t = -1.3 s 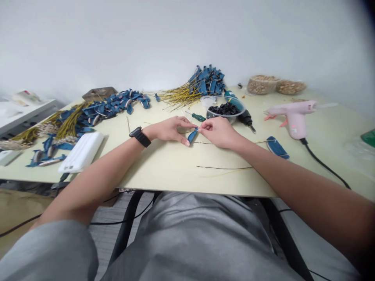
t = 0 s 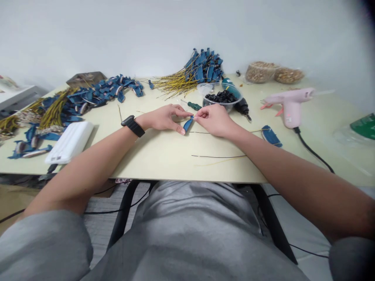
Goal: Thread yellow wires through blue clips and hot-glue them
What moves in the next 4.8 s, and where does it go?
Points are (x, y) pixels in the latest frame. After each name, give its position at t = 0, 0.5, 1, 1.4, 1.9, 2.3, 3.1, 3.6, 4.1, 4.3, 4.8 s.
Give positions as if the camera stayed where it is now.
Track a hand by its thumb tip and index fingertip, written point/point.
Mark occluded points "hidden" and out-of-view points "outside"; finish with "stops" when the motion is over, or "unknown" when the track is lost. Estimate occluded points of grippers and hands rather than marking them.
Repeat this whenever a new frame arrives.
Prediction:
thin yellow wire: (120, 114) (120, 114) (120, 114) (120, 114) (120, 114) (120, 114) (120, 114) (127, 131) (117, 117) (135, 120) (153, 122)
left hand: (186, 136)/(193, 119) (186, 135)/(192, 119) (186, 135)/(193, 118) (187, 135)/(194, 116) (188, 131)/(194, 115) (188, 130)/(193, 115) (157, 102)/(153, 99) (130, 140)/(131, 137) (135, 114)/(137, 115) (159, 114)/(163, 113) (184, 123)/(182, 121)
right hand: (195, 118)/(193, 120) (195, 118)/(193, 121) (198, 116)/(195, 119) (198, 117)/(195, 119) (199, 117)/(195, 120) (199, 117)/(196, 120) (200, 119)/(195, 121) (199, 118)/(195, 120) (200, 114)/(198, 117) (196, 113)/(196, 116) (188, 122)/(190, 126)

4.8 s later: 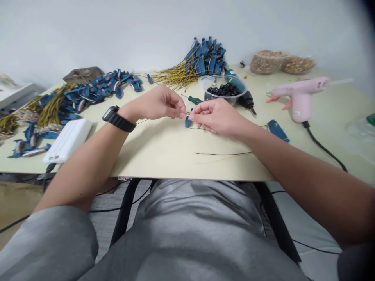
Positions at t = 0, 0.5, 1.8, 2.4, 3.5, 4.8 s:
thin yellow wire: (149, 119) (152, 120) (157, 122) hidden hidden hidden
left hand: (184, 118)/(182, 117) (187, 118)/(187, 119) (188, 117)/(189, 119) (188, 122)/(187, 122) stops

